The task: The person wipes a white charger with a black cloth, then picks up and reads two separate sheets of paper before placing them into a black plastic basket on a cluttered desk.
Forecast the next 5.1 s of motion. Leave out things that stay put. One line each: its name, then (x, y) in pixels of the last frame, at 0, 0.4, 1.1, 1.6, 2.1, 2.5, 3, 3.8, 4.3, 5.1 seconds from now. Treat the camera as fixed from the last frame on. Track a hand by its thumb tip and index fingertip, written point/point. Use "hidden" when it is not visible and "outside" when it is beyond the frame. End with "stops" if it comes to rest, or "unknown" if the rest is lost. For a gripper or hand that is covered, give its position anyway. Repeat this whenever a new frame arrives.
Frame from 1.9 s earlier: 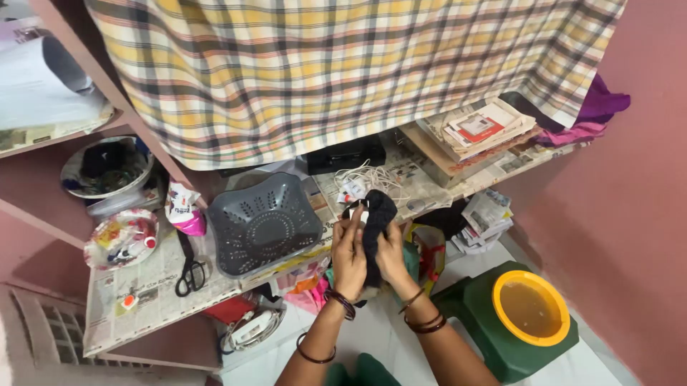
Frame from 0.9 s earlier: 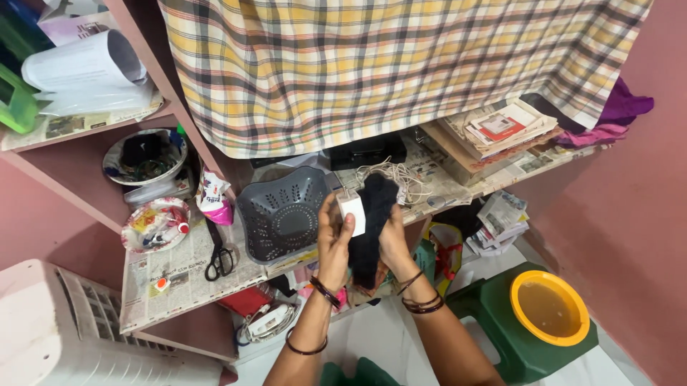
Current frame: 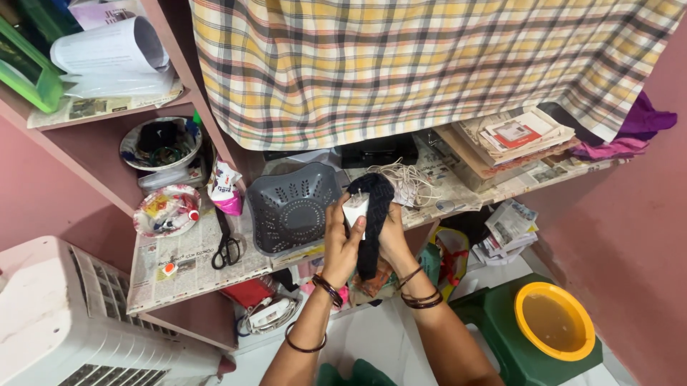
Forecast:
black cloth: (375, 214) (377, 221) (376, 213) (360, 224) (374, 222) (364, 222) (367, 223) (355, 244) (366, 234) (367, 250)
white charger: (355, 212) (359, 218) (352, 213) (341, 209) (330, 205) (338, 200) (341, 203) (339, 213) (342, 213) (360, 229)
left hand: (362, 217)/(348, 193) (354, 217)/(342, 193) (370, 215)/(335, 195) (337, 209)/(346, 196) (301, 197)/(329, 191) (319, 196)/(344, 192) (340, 206)/(326, 187) (331, 225)/(337, 198) (349, 229)/(339, 196) (371, 250)/(358, 211)
right hand: (365, 207)/(363, 205) (376, 203)/(370, 195) (375, 195)/(370, 198) (357, 211)/(361, 190) (382, 192)/(378, 184) (359, 206)/(366, 190) (372, 199)/(365, 190) (359, 222)/(355, 198) (367, 216)/(363, 206) (367, 205)/(360, 200)

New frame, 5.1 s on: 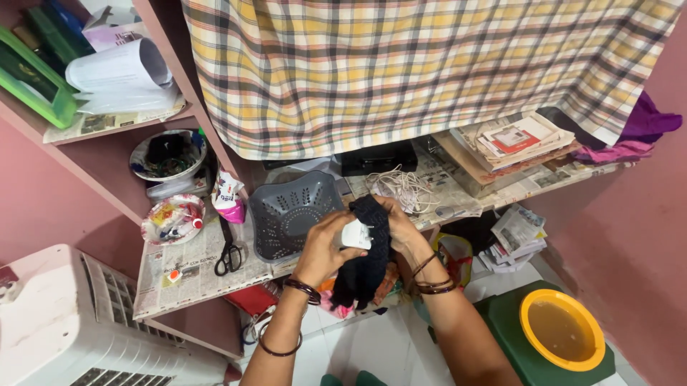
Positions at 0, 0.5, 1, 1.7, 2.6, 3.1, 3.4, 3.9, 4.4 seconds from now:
black cloth: (365, 255) (372, 246) (369, 249) (359, 248) (358, 242) (387, 241) (431, 252) (453, 250) (437, 240)
white charger: (356, 234) (351, 228) (347, 224) (335, 218) (337, 223) (308, 235) (307, 241) (300, 234) (291, 224)
left hand: (367, 255)/(354, 216) (365, 248)/(353, 210) (361, 241)/(345, 209) (351, 227)/(316, 210) (343, 232)/(331, 216) (316, 235)/(297, 228) (314, 243)/(302, 237) (315, 219)/(305, 207) (379, 228)/(377, 215)
right hand: (364, 211)/(357, 206) (367, 228)/(365, 208) (366, 227)/(361, 203) (362, 227)/(368, 209) (360, 216)/(356, 207) (421, 216)/(402, 208) (473, 226)/(457, 216) (509, 225)/(475, 213) (440, 221)/(445, 218)

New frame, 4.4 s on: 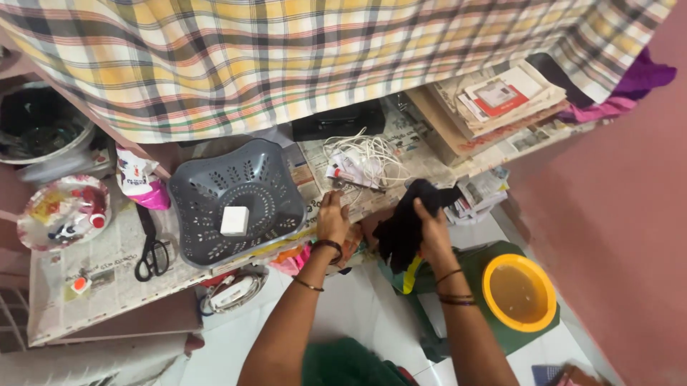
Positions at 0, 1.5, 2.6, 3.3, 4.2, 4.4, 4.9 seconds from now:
black cloth: (412, 221) (385, 200) (312, 251) (246, 265) (253, 263) stops
small white tube with red cap: (337, 170) (352, 158) (326, 194) (265, 179) (249, 172) stops
thin dark stick: (362, 186) (362, 186) (362, 186) (362, 186) (365, 174) (367, 180) (347, 202)
left hand: (346, 206)/(344, 191) (279, 209)/(281, 201) (284, 237)/(308, 226) (305, 235)/(285, 231) (293, 233)/(284, 230) (284, 230)/(283, 234) (287, 225)/(288, 229)
right hand: (417, 201)/(421, 194) (356, 182)/(354, 167) (324, 227)/(336, 203) (278, 202)/(272, 187) (383, 193)/(386, 184) (390, 199)/(391, 191) (375, 223)/(374, 220)

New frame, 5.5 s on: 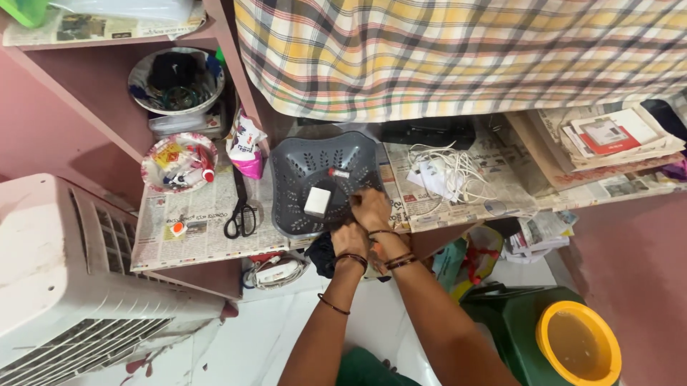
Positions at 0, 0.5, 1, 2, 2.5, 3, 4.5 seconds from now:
black cloth: (322, 253) (319, 252) (343, 247) (398, 265) (397, 267) (405, 250) (429, 224)
white charger: hidden hidden hidden hidden hidden (442, 173) (421, 199)
tangled white cables: (451, 170) (451, 170) (451, 170) (439, 160) (460, 157) (485, 154) (495, 163)
left hand: (369, 239)/(360, 234) (357, 222)/(355, 228) (385, 240)/(383, 235) (415, 233)/(402, 223) (411, 231)/(400, 227) (403, 212)/(397, 213) (398, 180)/(427, 191)
right hand: (353, 199)/(353, 194) (351, 201)/(352, 196) (423, 192)/(424, 189) (440, 189)/(455, 168) (467, 179)/(481, 163) (478, 174)/(504, 155) (424, 219)/(439, 196)

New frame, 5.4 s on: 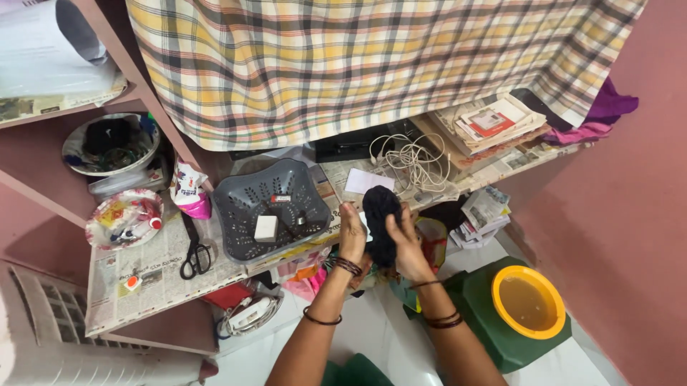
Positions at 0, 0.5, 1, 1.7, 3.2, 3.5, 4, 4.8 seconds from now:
black cloth: (381, 221) (387, 204) (380, 217) (382, 217) (373, 213) stops
white charger: (364, 225) (373, 231) (371, 224) (366, 224) (352, 219) stops
left hand: (347, 205)/(353, 201) (351, 204)/(375, 218) (340, 198)/(353, 204) (340, 198)/(355, 211) (353, 228)/(349, 207) stops
right hand: (395, 215)/(400, 202) (381, 208)/(393, 196) (395, 211)/(400, 203) (390, 203)/(389, 192) (384, 205)/(391, 190) (364, 212)/(377, 201) (386, 207)/(379, 193) (368, 208)/(374, 195)

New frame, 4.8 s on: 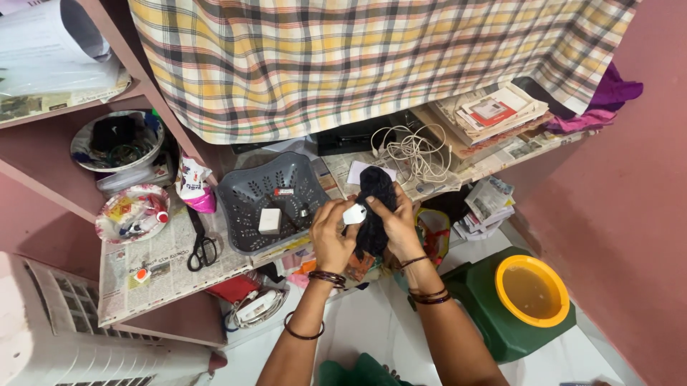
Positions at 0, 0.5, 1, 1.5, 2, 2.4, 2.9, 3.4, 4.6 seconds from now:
black cloth: (375, 207) (366, 208) (375, 215) (364, 214) (361, 216) (361, 222) (361, 210) (356, 221) (386, 219)
white charger: (354, 214) (345, 216) (322, 201) (342, 211) (337, 211) (334, 205) (338, 222) (338, 213) (304, 213)
left hand: (355, 222)/(352, 202) (347, 223)/(345, 202) (315, 198)/(318, 196) (339, 204)/(340, 203) (326, 206)/(330, 204) (329, 208)/(324, 203) (348, 227)/(340, 213) (337, 225)/(332, 207) (308, 209)/(292, 204)
right hand: (368, 199)/(374, 186) (353, 214)/(367, 193) (394, 189)/(384, 183) (366, 199)/(364, 186) (354, 211)/(362, 191) (354, 222)/(365, 195) (350, 209)/(358, 190) (343, 226)/(354, 201) (398, 218)/(398, 203)

